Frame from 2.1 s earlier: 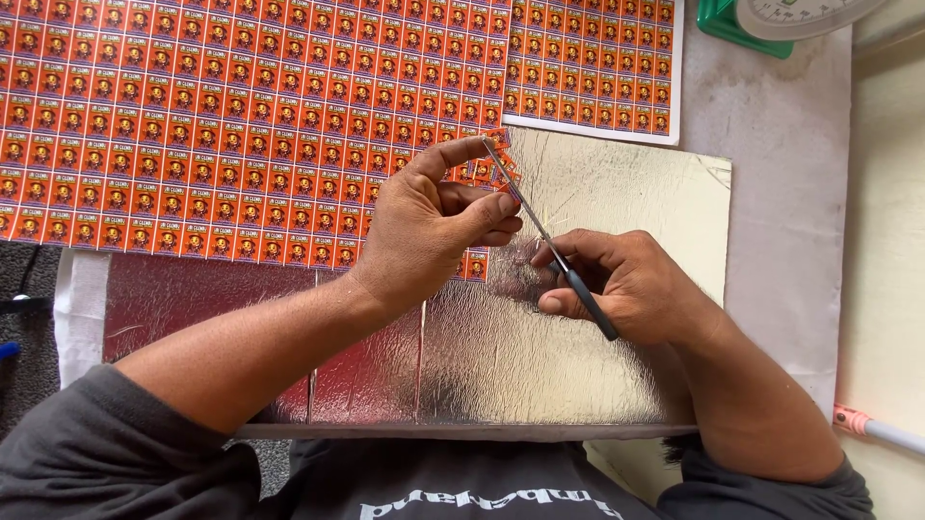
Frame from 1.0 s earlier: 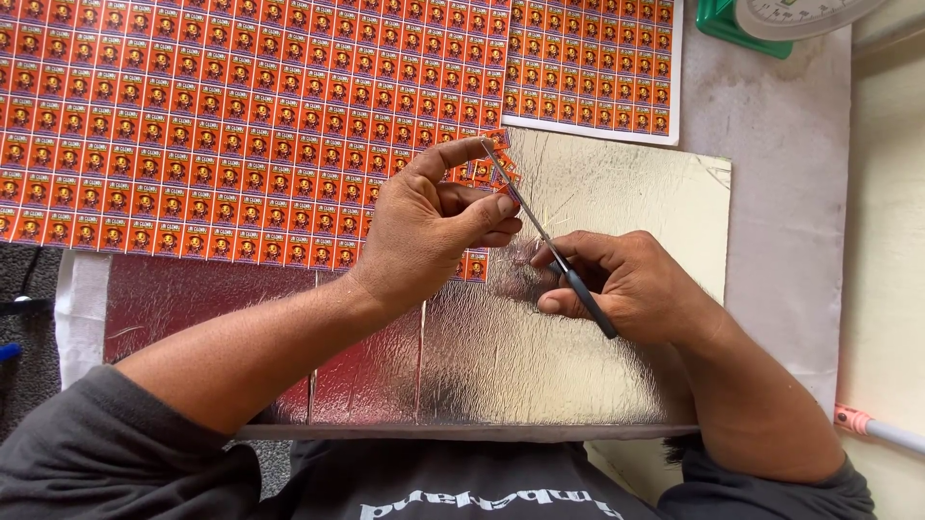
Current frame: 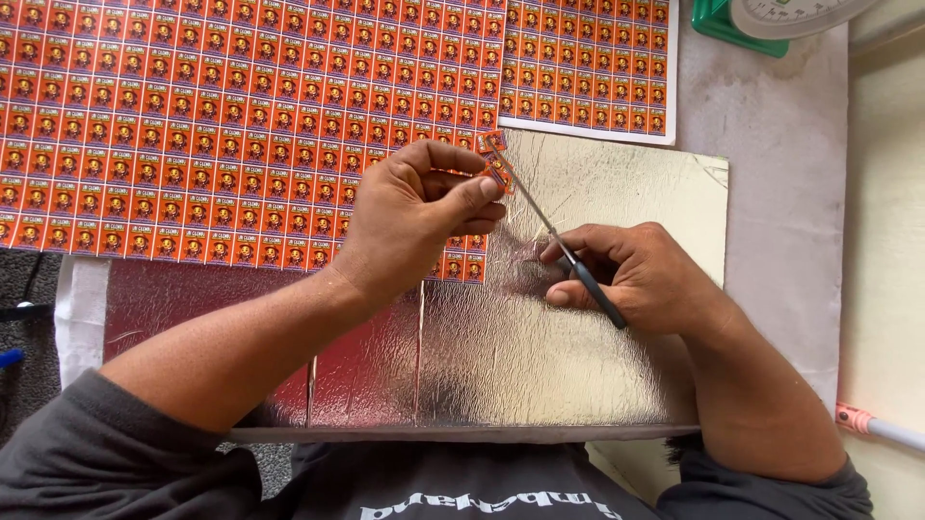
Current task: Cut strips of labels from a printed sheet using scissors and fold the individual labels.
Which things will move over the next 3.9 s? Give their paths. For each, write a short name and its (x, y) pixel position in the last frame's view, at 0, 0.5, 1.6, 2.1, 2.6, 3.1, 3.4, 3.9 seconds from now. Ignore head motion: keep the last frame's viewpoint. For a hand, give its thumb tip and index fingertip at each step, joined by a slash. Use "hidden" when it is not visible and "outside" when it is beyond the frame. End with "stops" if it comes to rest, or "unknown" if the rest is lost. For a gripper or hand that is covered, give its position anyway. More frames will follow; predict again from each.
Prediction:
black-handled scissors: (569, 257) (617, 214) (629, 218) stops
left hand: (494, 186)/(488, 169) (451, 169)/(460, 165) (454, 191)/(475, 166) (454, 189)/(474, 170) (457, 182)/(474, 172) (456, 182)/(472, 169) (455, 181)/(470, 169) (450, 176)/(469, 136)
right hand: (552, 299)/(548, 262) (590, 261)/(644, 221) (516, 250)/(513, 187) (480, 219)/(475, 169) (478, 223)/(475, 173) (479, 229)/(472, 201) (500, 246)/(508, 231) (513, 200)/(513, 140)

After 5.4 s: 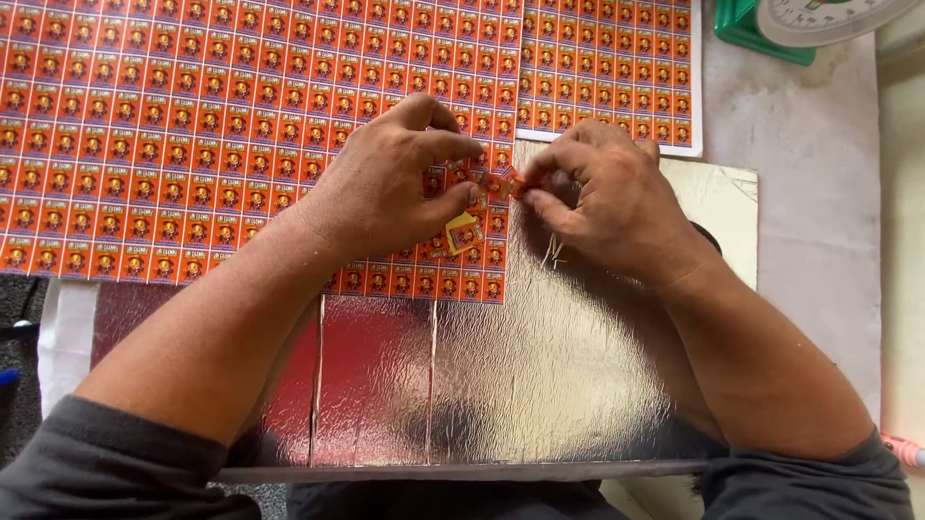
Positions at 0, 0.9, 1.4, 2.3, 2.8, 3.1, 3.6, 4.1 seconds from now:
small stack of orange labels: (517, 183) (507, 171) (506, 172) (513, 184) (485, 147) (487, 149) (502, 167) (513, 181)
left hand: (476, 191)/(484, 155) (500, 180)/(500, 143) (500, 178)/(505, 162) (504, 198)/(518, 169) (484, 160)/(488, 134) (485, 164)/(486, 138) (494, 174)/(499, 162) (505, 195)/(516, 184)
right hand: (528, 201)/(527, 185) (532, 171)/(525, 161) (545, 162)/(545, 153) (524, 199)/(534, 171) (523, 195)/(532, 164) (516, 198)/(526, 184) (518, 176)/(519, 153) (522, 190)/(523, 172)

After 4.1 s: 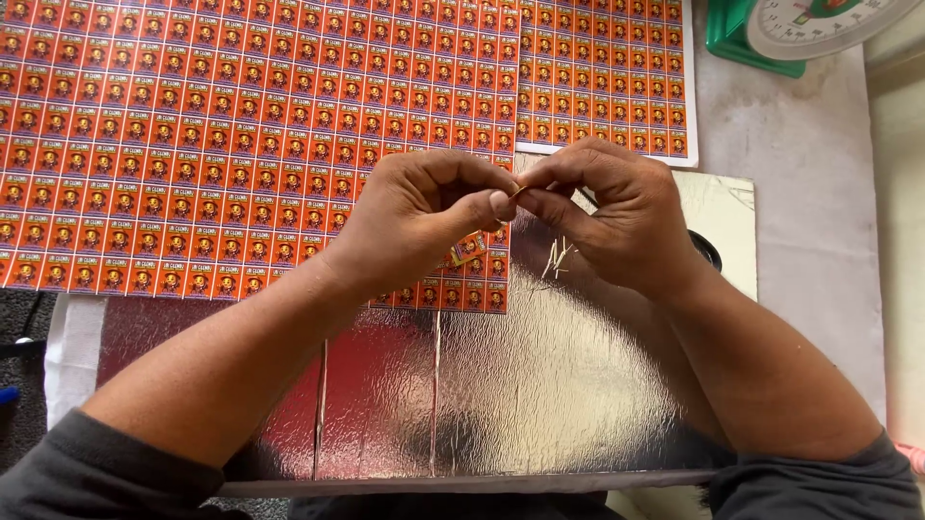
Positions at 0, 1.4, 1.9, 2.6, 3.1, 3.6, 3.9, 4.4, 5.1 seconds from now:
small stack of orange labels: (516, 191) (477, 129) (493, 146) (501, 157) (513, 184) (506, 173) (521, 184) (726, 144) (725, 148)
left hand: (508, 204)/(518, 194) (469, 145)/(465, 138) (483, 159)/(481, 152) (493, 173)/(491, 162) (507, 203)/(507, 189) (503, 191)/(498, 180) (505, 198)/(502, 186) (507, 198)/(507, 195) (441, 121)/(434, 175)
right hand: (524, 199)/(525, 181) (506, 212)/(524, 177) (505, 213)/(511, 191) (535, 190)/(535, 184) (518, 187)/(520, 161) (492, 203)/(515, 160) (517, 208)/(528, 163) (726, 166)/(732, 131) (513, 226)/(499, 194)

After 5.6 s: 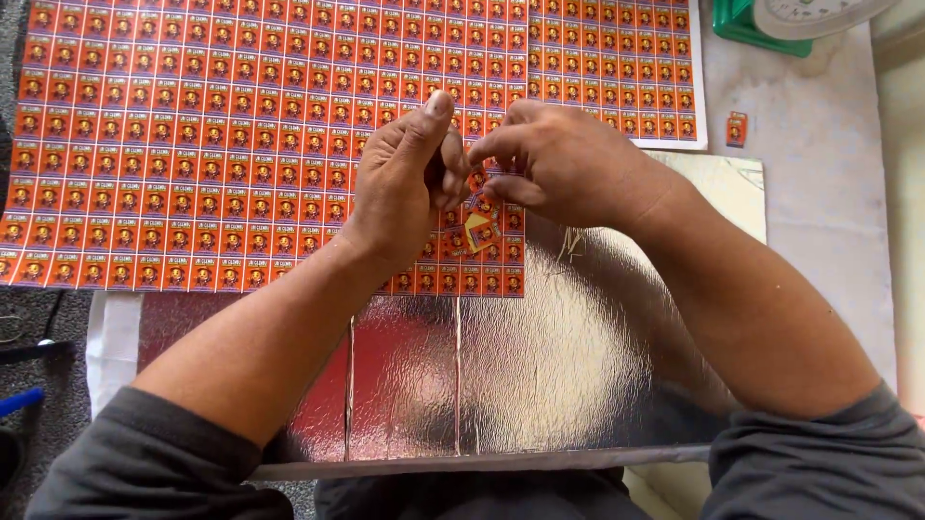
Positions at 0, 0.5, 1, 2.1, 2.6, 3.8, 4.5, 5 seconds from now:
small stack of orange labels: (484, 170) (498, 152) (473, 133) (479, 134) (483, 135) (491, 141) (500, 153) (504, 151)
left hand: (440, 101)/(451, 172) (488, 159)/(483, 114) (474, 141)/(460, 106) (475, 147)/(470, 114) (481, 146)/(477, 120) (486, 152)/(490, 140) (490, 155)/(498, 141) (493, 161)/(505, 145)
right hand: (489, 190)/(467, 162) (507, 150)/(504, 137) (495, 217)/(509, 194) (526, 199)/(531, 186) (538, 189)/(533, 186) (546, 205)/(514, 180) (523, 185)/(511, 181) (507, 156)/(521, 128)

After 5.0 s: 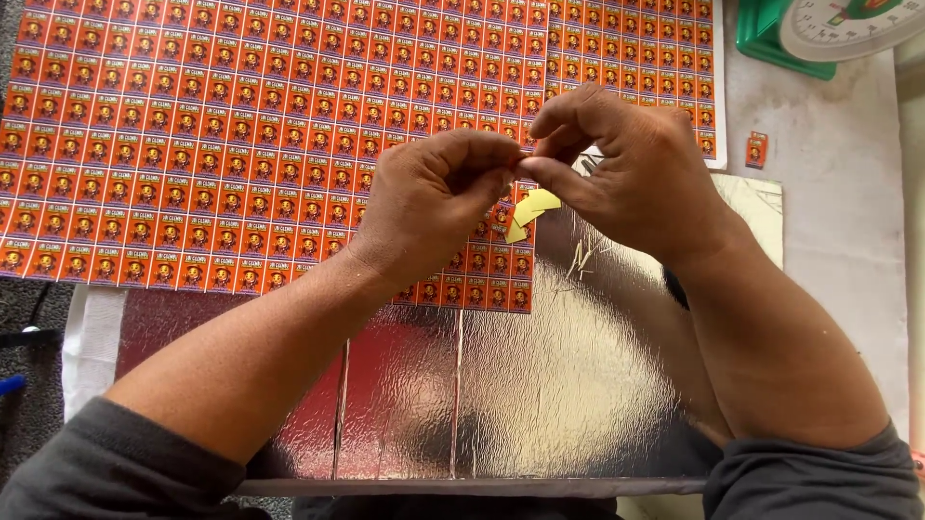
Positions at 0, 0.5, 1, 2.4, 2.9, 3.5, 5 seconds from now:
small stack of orange labels: (520, 159) (497, 140) (492, 133) (513, 144) (510, 142) (512, 147) (519, 165)
left hand: (507, 169)/(521, 153) (493, 150)/(497, 126) (490, 145)/(488, 122) (507, 163)/(501, 156) (506, 158)/(500, 151) (509, 163)/(503, 157) (511, 184)/(509, 173)
right hand: (522, 165)/(540, 136) (511, 226)/(495, 211) (514, 155)/(532, 147) (540, 162)/(535, 132) (548, 213)/(545, 195) (559, 217)/(560, 207) (529, 166)/(525, 157)

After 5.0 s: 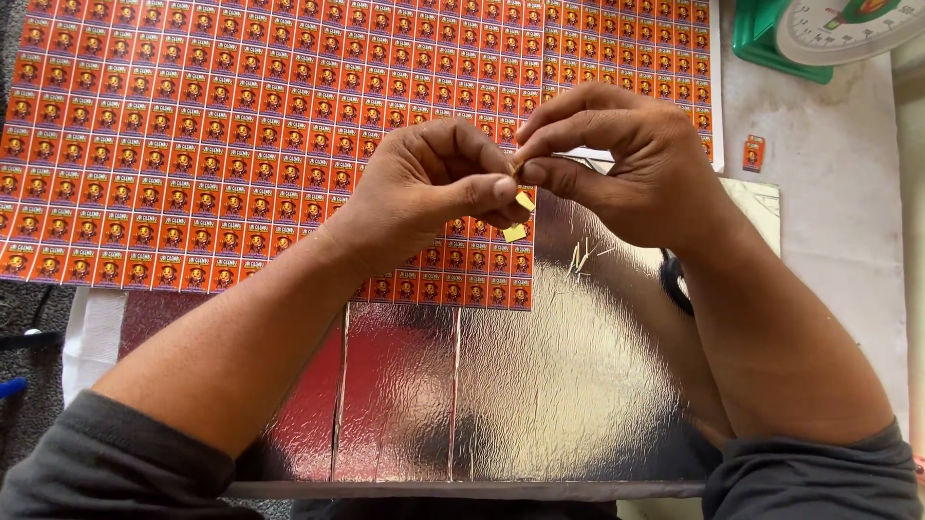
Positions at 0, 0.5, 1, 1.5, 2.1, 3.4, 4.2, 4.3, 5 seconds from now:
small stack of orange labels: (515, 168) (502, 136) (492, 137) (494, 137) (497, 136) (505, 137) (503, 132) (496, 123) (502, 127)
orange label with yellow back: (525, 201) (525, 201) (534, 209) (545, 209) hidden hidden hidden hidden hidden
orange label with yellow back: (515, 231) (515, 231) (515, 231) (515, 231) (515, 231) (515, 231) (549, 146) (561, 129) (552, 127)
left hand: (507, 186)/(505, 175) (491, 147)/(485, 142) (480, 138)/(471, 134) (482, 140)/(475, 138) (487, 141)/(476, 138) (489, 148)/(479, 145) (488, 143)/(479, 141) (480, 141)/(475, 137) (495, 151)/(489, 140)
right hand: (525, 168)/(521, 159) (527, 217)/(516, 194) (550, 215)/(544, 197) (545, 216)/(548, 206) (558, 194)/(547, 193) (527, 226)/(509, 189) (547, 163)/(566, 160) (560, 138)/(577, 151) (548, 141)/(580, 119)

